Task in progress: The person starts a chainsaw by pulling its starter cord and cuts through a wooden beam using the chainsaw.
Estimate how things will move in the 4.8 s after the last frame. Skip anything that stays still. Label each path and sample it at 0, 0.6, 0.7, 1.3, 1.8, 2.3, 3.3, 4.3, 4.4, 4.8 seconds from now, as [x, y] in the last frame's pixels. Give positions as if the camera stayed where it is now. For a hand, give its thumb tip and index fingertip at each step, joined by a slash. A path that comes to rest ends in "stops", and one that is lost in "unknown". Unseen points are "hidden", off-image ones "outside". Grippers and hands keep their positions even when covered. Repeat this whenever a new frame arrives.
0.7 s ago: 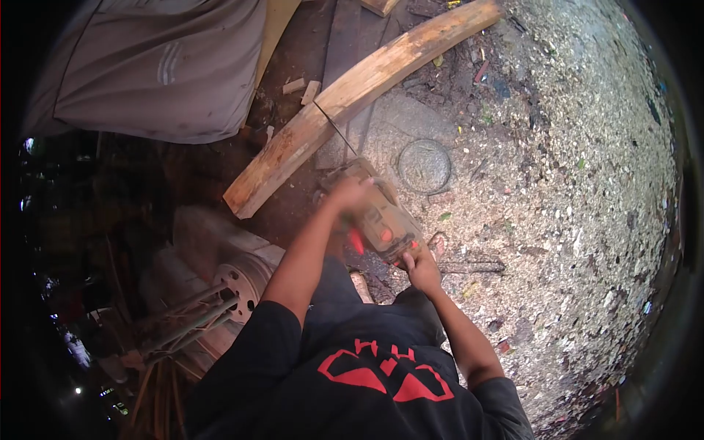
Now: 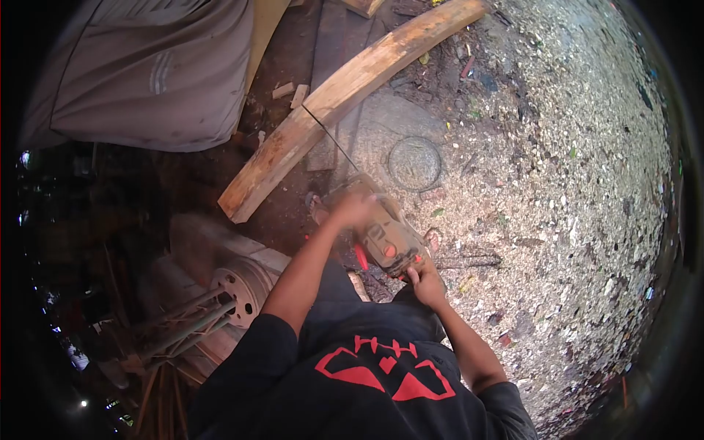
tan and orange chainsaw: [380, 228] [391, 241] [390, 241] [380, 232] [363, 213] [358, 208] [378, 234] [371, 226] [367, 221] [352, 208]
left hand: [374, 197]/[364, 203] [384, 209]/[382, 211] [384, 210]/[382, 211] [376, 202]/[369, 206] [360, 183]/[352, 190] [352, 174]/[343, 182] [373, 200]/[365, 206] [367, 195]/[361, 197] [363, 190]/[357, 193] [348, 176]/[342, 183]
right hand: [411, 269]/[418, 273] [420, 279]/[427, 287] [420, 279]/[427, 288] [412, 274]/[417, 274] [399, 257]/[402, 255] [391, 251]/[396, 249] [409, 274]/[418, 286] [404, 267]/[409, 267] [399, 262]/[404, 262] [384, 250]/[392, 258]

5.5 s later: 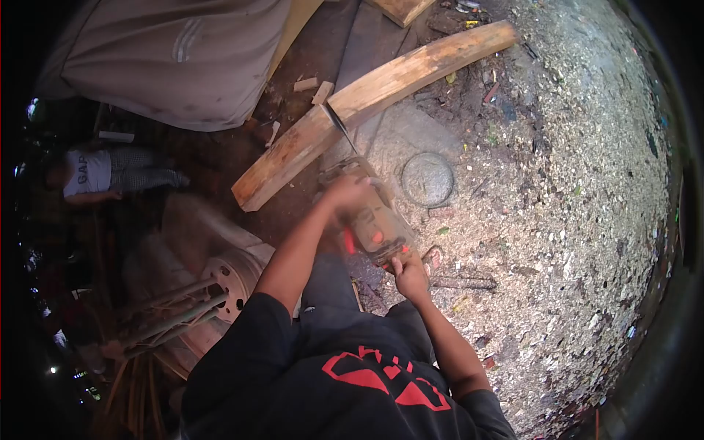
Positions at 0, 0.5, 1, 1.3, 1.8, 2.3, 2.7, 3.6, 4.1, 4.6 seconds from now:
tan and orange chainsaw: [368, 214] [371, 216] [377, 229] [381, 239] [382, 247] [383, 254] [384, 252] [395, 265] [423, 278] [443, 292]
left hand: [371, 179]/[359, 186] [370, 181]/[360, 188] [375, 194]/[365, 200] [380, 203]/[368, 208] [380, 213]/[368, 217] [383, 219]/[372, 224] [383, 217]/[374, 221] [393, 229]/[384, 228] [428, 250]/[417, 245] [456, 272]/[436, 270]
right hand: [395, 259]/[402, 271] [397, 263]/[404, 271] [403, 277]/[408, 280] [405, 285]/[412, 291] [407, 293]/[415, 305] [410, 299]/[417, 311] [409, 297]/[416, 307] [416, 307]/[418, 300] [437, 326]/[446, 315] [448, 337]/[459, 327]

